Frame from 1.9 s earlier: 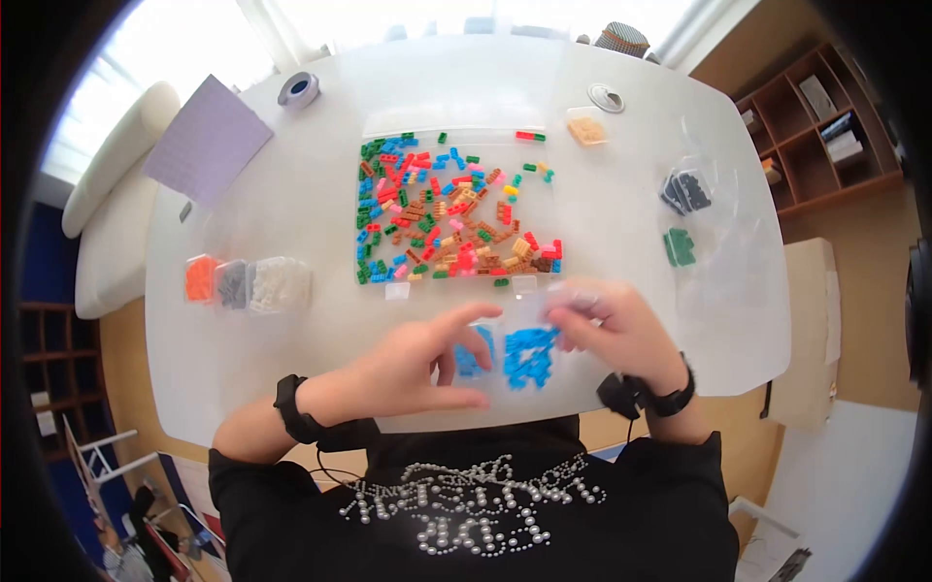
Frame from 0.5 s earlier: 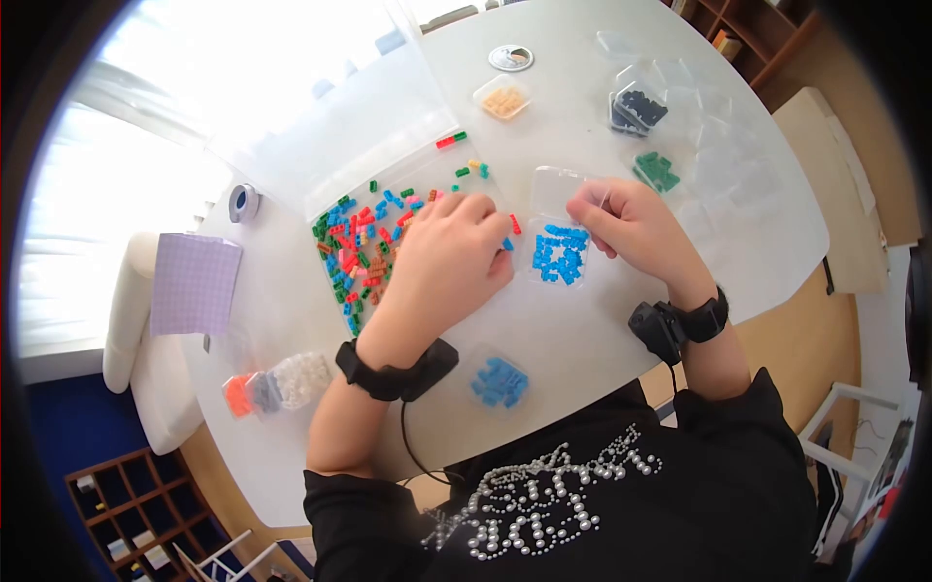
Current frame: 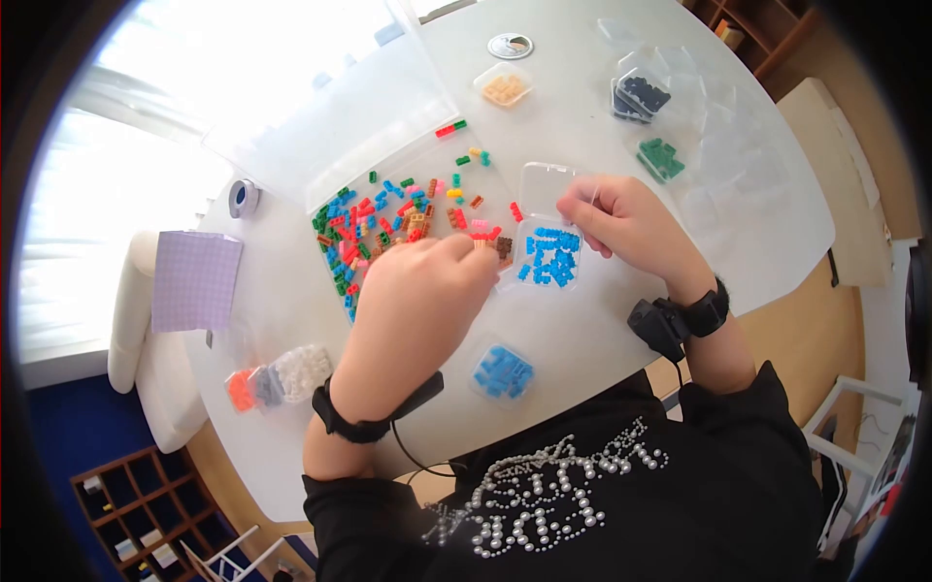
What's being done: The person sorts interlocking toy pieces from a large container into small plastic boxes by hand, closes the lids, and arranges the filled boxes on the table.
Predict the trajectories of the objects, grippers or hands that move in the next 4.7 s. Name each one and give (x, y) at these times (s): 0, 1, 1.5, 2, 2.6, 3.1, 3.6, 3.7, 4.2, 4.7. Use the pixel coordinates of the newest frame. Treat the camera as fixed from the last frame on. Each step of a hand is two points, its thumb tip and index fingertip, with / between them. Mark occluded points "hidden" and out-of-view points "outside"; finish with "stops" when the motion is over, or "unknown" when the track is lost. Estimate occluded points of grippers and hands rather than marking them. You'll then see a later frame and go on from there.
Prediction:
small clear lidded box of blue bricks: (549, 250) (548, 253) (545, 257) (544, 257) (544, 258) (544, 258) (544, 261) (544, 263) (491, 332) (469, 367)
left hand: (488, 279)/(484, 266) (482, 315)/(474, 316) (452, 257)/(435, 255) (408, 210)/(404, 196) (418, 218)/(422, 202) (422, 225)/(424, 206) (497, 280)/(506, 254) (505, 283)/(512, 250) (449, 364)/(489, 287) (452, 384)/(472, 311)

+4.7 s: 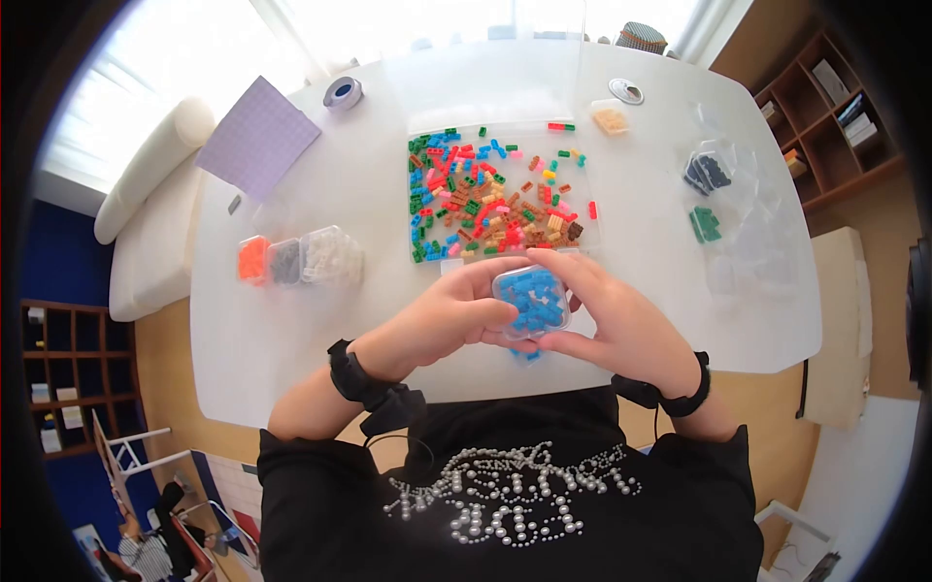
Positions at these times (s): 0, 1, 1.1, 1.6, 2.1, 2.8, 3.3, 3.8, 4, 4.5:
small clear lidded box of blue bricks: (530, 301) (535, 335) (520, 333) (488, 316) (549, 307) (539, 307) stops
small empty clear hinged box: hidden hidden hidden hidden hidden (473, 197) (529, 220) stops
left hand: (514, 307)/(542, 262) (522, 369)/(535, 288) (504, 363)/(526, 287) (479, 349)/(491, 279) (531, 344)/(543, 277) (471, 230)/(514, 179) (521, 299)/(532, 212) (414, 203)/(410, 194) (421, 206)/(420, 205) (454, 216)/(449, 208)
right hand: (544, 343)/(532, 255) (605, 341)/(598, 262) (658, 307)/(659, 242) (726, 300)/(727, 255) (693, 302)/(698, 252) (490, 239)/(465, 171) (520, 138)/(516, 159) (537, 152)/(540, 164) (531, 146)/(549, 167) (524, 159)/(532, 167)

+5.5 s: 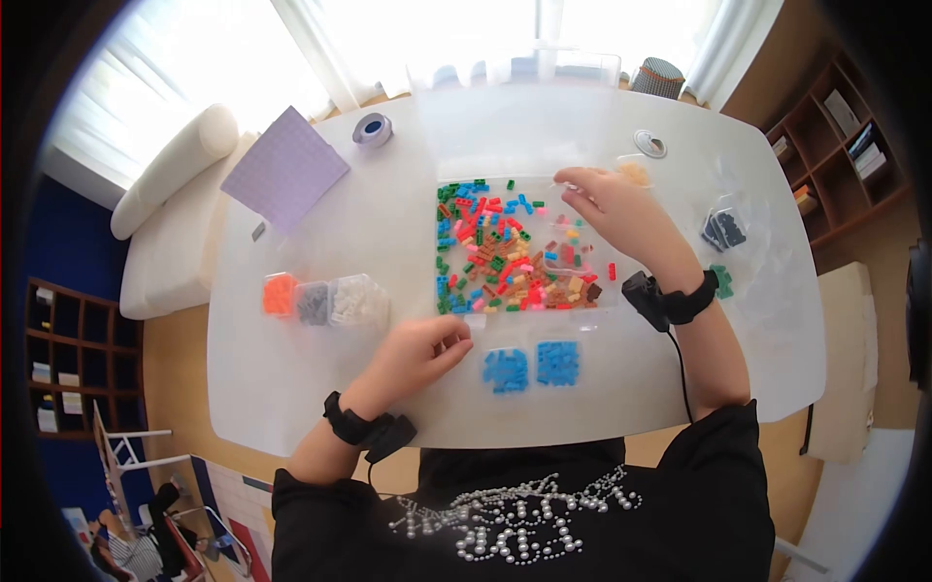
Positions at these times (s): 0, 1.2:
left hand: (465, 344)/(460, 341) (449, 316)/(447, 308)
right hand: (564, 195)/(564, 189) (482, 299)/(472, 292)

